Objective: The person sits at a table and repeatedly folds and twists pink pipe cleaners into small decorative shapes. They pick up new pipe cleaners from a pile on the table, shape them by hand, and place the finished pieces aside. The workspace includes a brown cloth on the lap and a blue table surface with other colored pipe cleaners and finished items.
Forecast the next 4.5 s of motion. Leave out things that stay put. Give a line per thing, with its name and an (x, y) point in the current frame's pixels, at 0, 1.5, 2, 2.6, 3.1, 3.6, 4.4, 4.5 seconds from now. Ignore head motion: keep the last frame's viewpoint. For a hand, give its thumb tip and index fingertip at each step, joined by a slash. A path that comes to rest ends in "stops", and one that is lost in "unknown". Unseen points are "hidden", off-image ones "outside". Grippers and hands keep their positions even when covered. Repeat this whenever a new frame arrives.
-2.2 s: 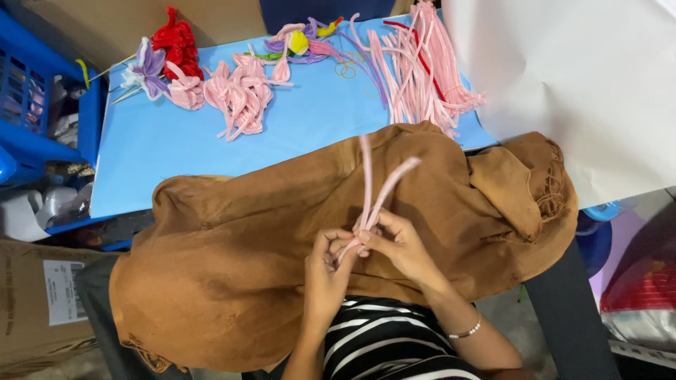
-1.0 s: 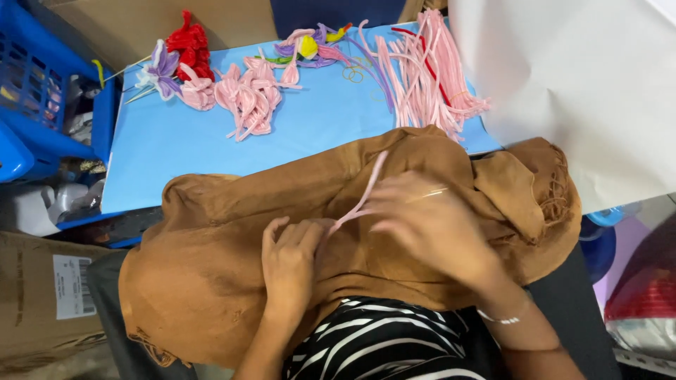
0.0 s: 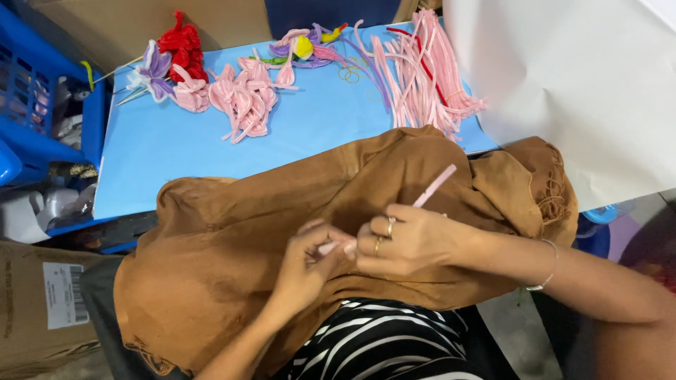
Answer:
bunch of pink pipe cleaners: (351, 246) (361, 211) (368, 240) (354, 200) (365, 196) (368, 218) (375, 210) (380, 209)
left hand: (349, 243)/(353, 243) (360, 204)/(353, 211) (375, 245)/(370, 226) (356, 202)/(353, 194) (331, 218)/(336, 217) (323, 218)/(322, 203) (312, 196)/(277, 153) (329, 212)/(280, 187)
right hand: (360, 264)/(364, 256) (364, 224)/(376, 226) (374, 238)/(376, 238) (357, 217)/(362, 209) (367, 204)/(374, 198) (375, 226)/(379, 229) (377, 217)/(375, 228) (381, 215)/(377, 223)

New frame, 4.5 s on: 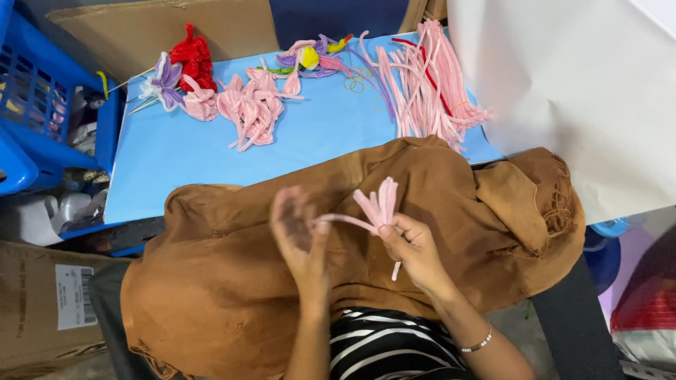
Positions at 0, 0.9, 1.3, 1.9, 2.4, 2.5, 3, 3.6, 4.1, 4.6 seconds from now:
bunch of pink pipe cleaners: (380, 220) (368, 233) (367, 240) (376, 234) (371, 229) (373, 227) (374, 232) (369, 230) stops
left hand: (328, 223)/(280, 197) (362, 233)/(357, 227) (351, 229)/(337, 217) (346, 221)/(349, 214) (355, 224)/(301, 190) (355, 229)/(310, 196) (368, 236)/(302, 195) (352, 226)/(295, 193) (355, 224)/(314, 191) (359, 228)/(380, 219)
right hand: (382, 226)/(377, 233) (360, 248)/(364, 243) (367, 245)/(364, 234) (379, 228)/(376, 234) (371, 227)/(372, 218) (379, 223)/(379, 216) (375, 229)/(373, 229) (364, 231)/(367, 226) (359, 239)/(365, 227) (359, 236)/(364, 239)

